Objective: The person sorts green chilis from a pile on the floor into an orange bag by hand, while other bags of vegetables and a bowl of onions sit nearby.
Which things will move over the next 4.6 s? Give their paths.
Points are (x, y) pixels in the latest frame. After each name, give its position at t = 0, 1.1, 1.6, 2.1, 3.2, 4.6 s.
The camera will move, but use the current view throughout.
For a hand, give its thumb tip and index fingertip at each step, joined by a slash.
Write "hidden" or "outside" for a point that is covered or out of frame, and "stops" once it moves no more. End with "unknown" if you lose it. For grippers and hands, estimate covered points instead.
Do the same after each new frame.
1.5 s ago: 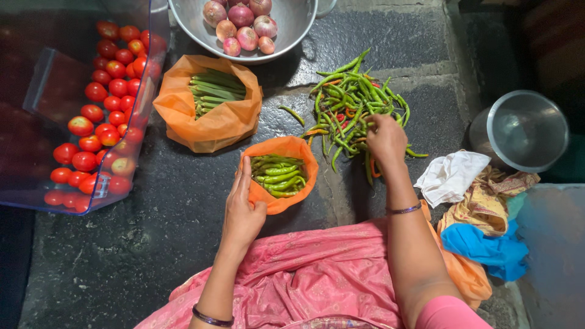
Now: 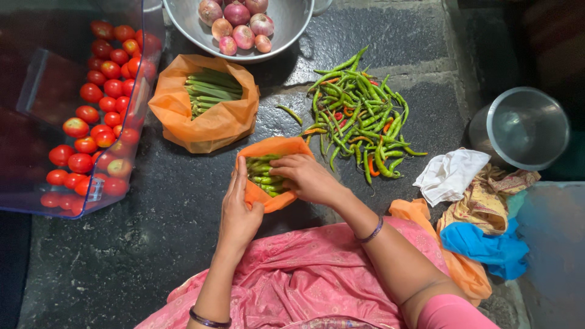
green chili: hidden (376, 117) (365, 135) (355, 109) (282, 163) hidden
right hand: (286, 187)/(272, 172) (373, 117)/(375, 112) (374, 110)/(373, 100) (354, 111)/(350, 110) (302, 163)/(303, 162) (290, 175)/(280, 164)

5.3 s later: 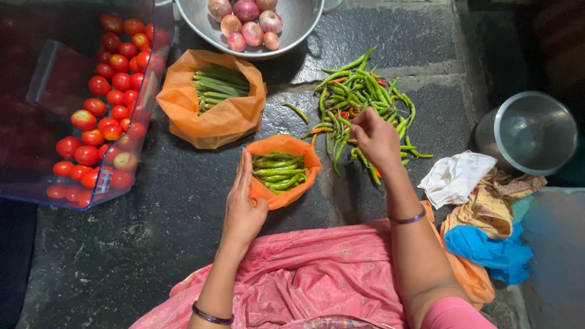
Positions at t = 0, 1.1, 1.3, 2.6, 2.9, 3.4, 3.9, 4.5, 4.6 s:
green chili: hidden hidden hidden (340, 111) (292, 165) hidden hidden hidden hidden
right hand: (355, 128)/(358, 125) (290, 165)/(280, 156) (285, 169)/(276, 160) (349, 118)/(345, 109) (298, 165)/(296, 158) (290, 171)/(285, 166) (328, 130)/(322, 124) (350, 138)/(351, 122) (354, 134)/(355, 124)

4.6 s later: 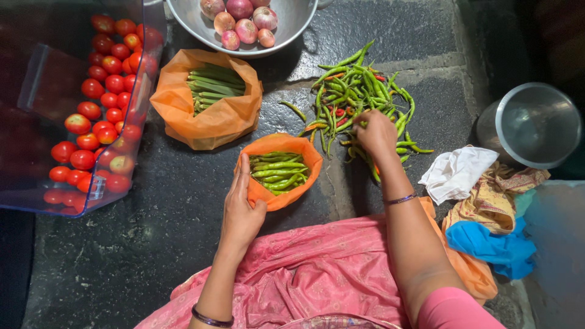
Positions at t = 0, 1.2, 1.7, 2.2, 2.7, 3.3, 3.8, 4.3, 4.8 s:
pile of green and red chilis: (365, 110) (365, 110) (365, 110) (357, 109) (359, 127) (371, 129) (371, 131) (363, 131) (360, 128)
left hand: (259, 201)/(241, 152) (258, 198)/(243, 148) (233, 189)/(210, 168) (229, 191)/(208, 171) (228, 188)/(206, 170) stops
right hand: (353, 131)/(354, 121) (276, 186)/(276, 185) (343, 121)/(331, 117) (338, 68)/(354, 38) (344, 126)/(354, 112) (302, 147)/(286, 126) (386, 137)/(390, 123) (392, 125)/(394, 112) (385, 121)/(390, 123)

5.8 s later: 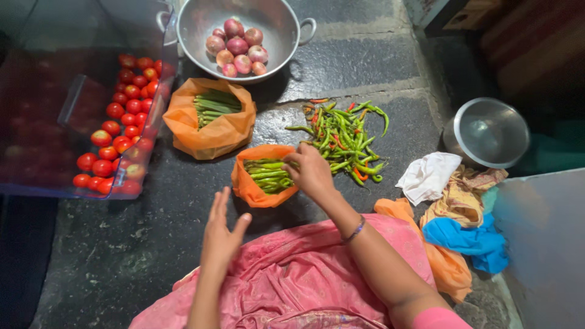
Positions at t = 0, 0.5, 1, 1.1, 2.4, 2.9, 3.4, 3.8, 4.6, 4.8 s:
left hand: (248, 217)/(225, 188) (261, 200)/(253, 176) (246, 196)/(232, 166) (251, 197)/(233, 165) (261, 197)/(236, 163) (262, 198)/(238, 162) (261, 198)/(237, 162) stops
right hand: (284, 168)/(287, 162) (284, 159)/(279, 149) (298, 158)/(289, 137) (297, 158)/(288, 137) (339, 125)/(349, 118) (356, 110)/(360, 114) (357, 111)/(360, 110) (330, 134)/(323, 125) (326, 126)/(317, 105) (328, 123)/(320, 105)

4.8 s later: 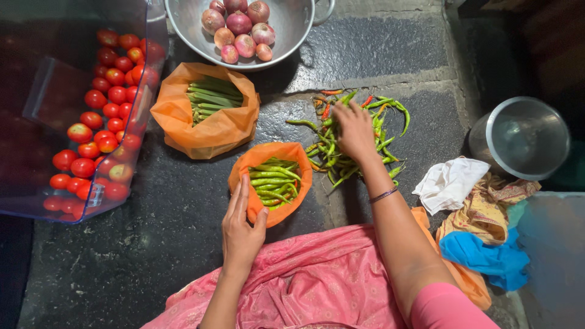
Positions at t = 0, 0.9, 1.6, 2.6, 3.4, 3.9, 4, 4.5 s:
thick green chili: hidden (327, 124) (362, 82) (274, 165) hidden hidden hidden hidden
right hand: (343, 126)/(337, 105) (349, 122)/(340, 110) (358, 99)/(363, 97) (281, 172)/(277, 160) (277, 181)/(285, 174) (275, 180)/(286, 175) (275, 178)/(285, 174) (271, 191)/(263, 169)

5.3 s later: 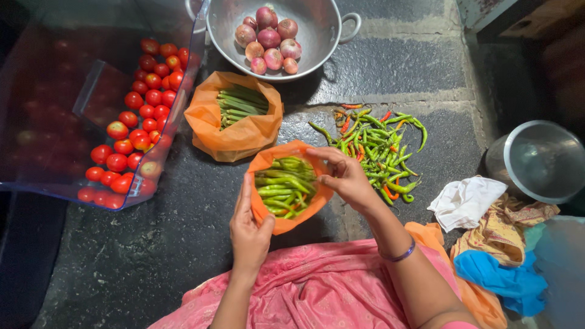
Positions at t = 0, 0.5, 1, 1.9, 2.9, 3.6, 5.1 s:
pile of green and red chilis: (377, 152) (377, 152) (377, 152) (377, 152) (377, 152) (375, 151) (365, 156)
left hand: (271, 216)/(248, 175) (272, 214)/(253, 174) (271, 213)/(251, 174) (273, 210)/(251, 172) (270, 203)/(246, 175) (238, 199)/(221, 194) (237, 196)/(234, 185)
right hand: (322, 184)/(309, 154) (292, 208)/(274, 191) (321, 158)/(321, 145) (347, 155)/(339, 150) (354, 140)/(353, 131) (356, 159)/(361, 151) (408, 164)/(423, 145)

